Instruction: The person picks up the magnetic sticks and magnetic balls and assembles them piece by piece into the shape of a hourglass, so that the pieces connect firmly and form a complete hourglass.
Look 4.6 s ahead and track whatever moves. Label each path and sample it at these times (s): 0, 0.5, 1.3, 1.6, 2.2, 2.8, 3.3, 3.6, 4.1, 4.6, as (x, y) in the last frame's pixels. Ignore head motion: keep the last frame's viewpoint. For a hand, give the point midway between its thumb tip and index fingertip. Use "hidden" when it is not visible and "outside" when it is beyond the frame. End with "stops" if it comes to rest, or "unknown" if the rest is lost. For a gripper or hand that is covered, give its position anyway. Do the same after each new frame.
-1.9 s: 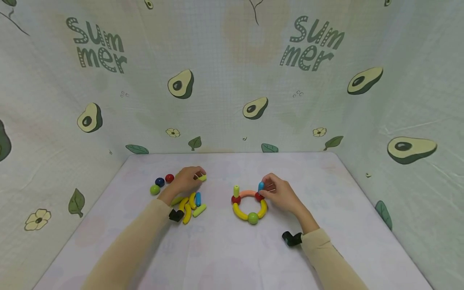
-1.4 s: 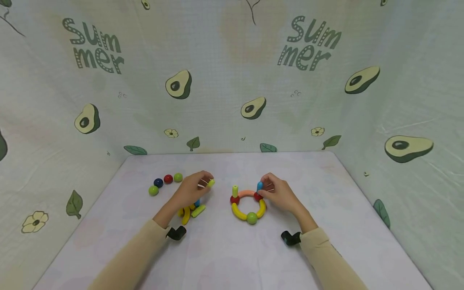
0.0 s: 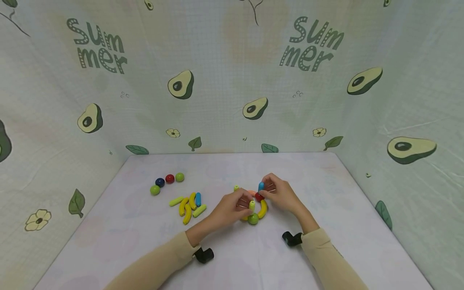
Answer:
green magnetic ball: (180, 177) (180, 177) (180, 177) (180, 177) (180, 177) (180, 177) (180, 177) (182, 179) (190, 176) (212, 174)
left hand: (254, 210) (256, 210) (253, 210) (253, 210) (219, 177) (186, 169) (183, 177) (183, 181) (192, 179) (215, 177)

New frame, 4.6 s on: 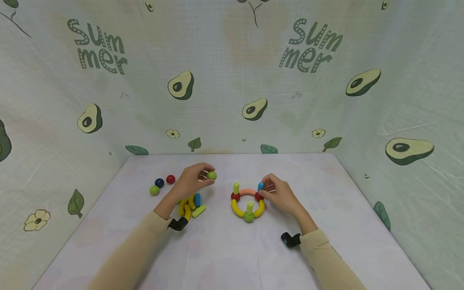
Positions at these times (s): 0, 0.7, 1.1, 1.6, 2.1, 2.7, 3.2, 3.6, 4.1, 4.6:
green magnetic ball: (212, 175) (233, 178) (237, 179) (239, 180) (242, 181) (246, 183) stops
left hand: (214, 178) (236, 180) (240, 181) (240, 182) (243, 184) stops
right hand: (262, 190) (263, 190) (263, 190) (261, 190) (259, 190) (255, 192) (255, 191) (254, 192) (251, 188) (251, 187)

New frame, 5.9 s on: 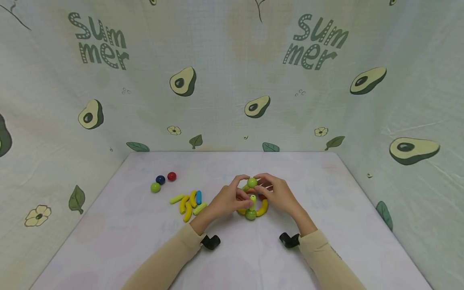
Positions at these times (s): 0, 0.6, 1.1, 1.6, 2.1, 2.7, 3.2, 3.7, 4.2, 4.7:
blue magnetic stick: (199, 197) (199, 197) (199, 197) (199, 197) (199, 197) (199, 197) (199, 197) (199, 197) (203, 191) (206, 186)
left hand: (253, 192) (253, 193) (252, 195) (252, 194) (245, 188) (216, 186) (197, 189) (201, 197) (205, 192) (210, 189)

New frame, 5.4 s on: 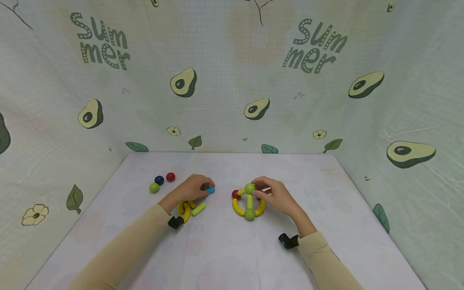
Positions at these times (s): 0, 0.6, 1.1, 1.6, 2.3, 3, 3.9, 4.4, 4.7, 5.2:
blue magnetic stick: (210, 190) (227, 179) (242, 178) (249, 177) (250, 177) stops
red magnetic ball: (170, 176) (170, 176) (170, 176) (170, 176) (170, 176) (170, 176) (170, 176) (170, 176) (172, 177) (180, 176)
left hand: (212, 193) (229, 181) (243, 179) (250, 177) (252, 177) (254, 178) (194, 166) (178, 173) (176, 179) (182, 179)

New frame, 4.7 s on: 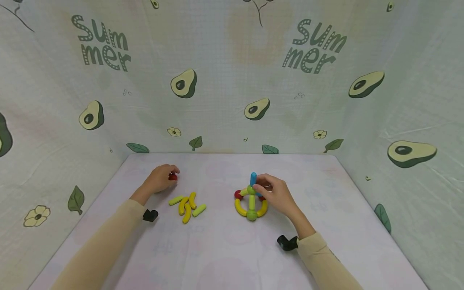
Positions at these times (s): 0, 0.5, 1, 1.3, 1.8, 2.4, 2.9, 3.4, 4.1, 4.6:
red magnetic ball: (173, 177) (180, 177) (199, 173) (210, 175) (231, 171) (250, 169) (254, 170) (257, 170) stops
left hand: (176, 180) (183, 180) (201, 176) (213, 177) (233, 174) (251, 170) (255, 170) (256, 171) (253, 172) (219, 169)
right hand: (255, 185) (255, 185) (255, 184) (256, 182) (256, 182) (257, 181) (256, 181) (261, 174) stops

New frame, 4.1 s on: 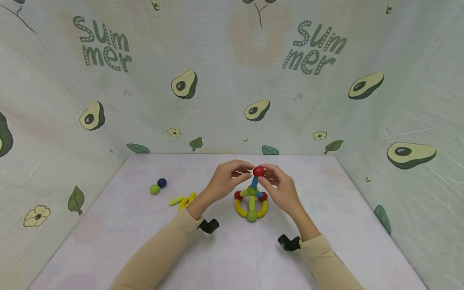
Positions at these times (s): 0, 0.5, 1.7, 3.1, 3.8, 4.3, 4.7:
red magnetic ball: (259, 172) (261, 171) (266, 170) (269, 171) stops
light green magnetic stick: (176, 201) hidden (176, 200) (210, 177) (243, 176) (252, 179) (253, 179)
left hand: (253, 173) (219, 170) (177, 197) (211, 178) (245, 176) (254, 179) (256, 180)
right hand: (261, 174) (263, 173) (267, 172) (270, 173) (272, 173) stops

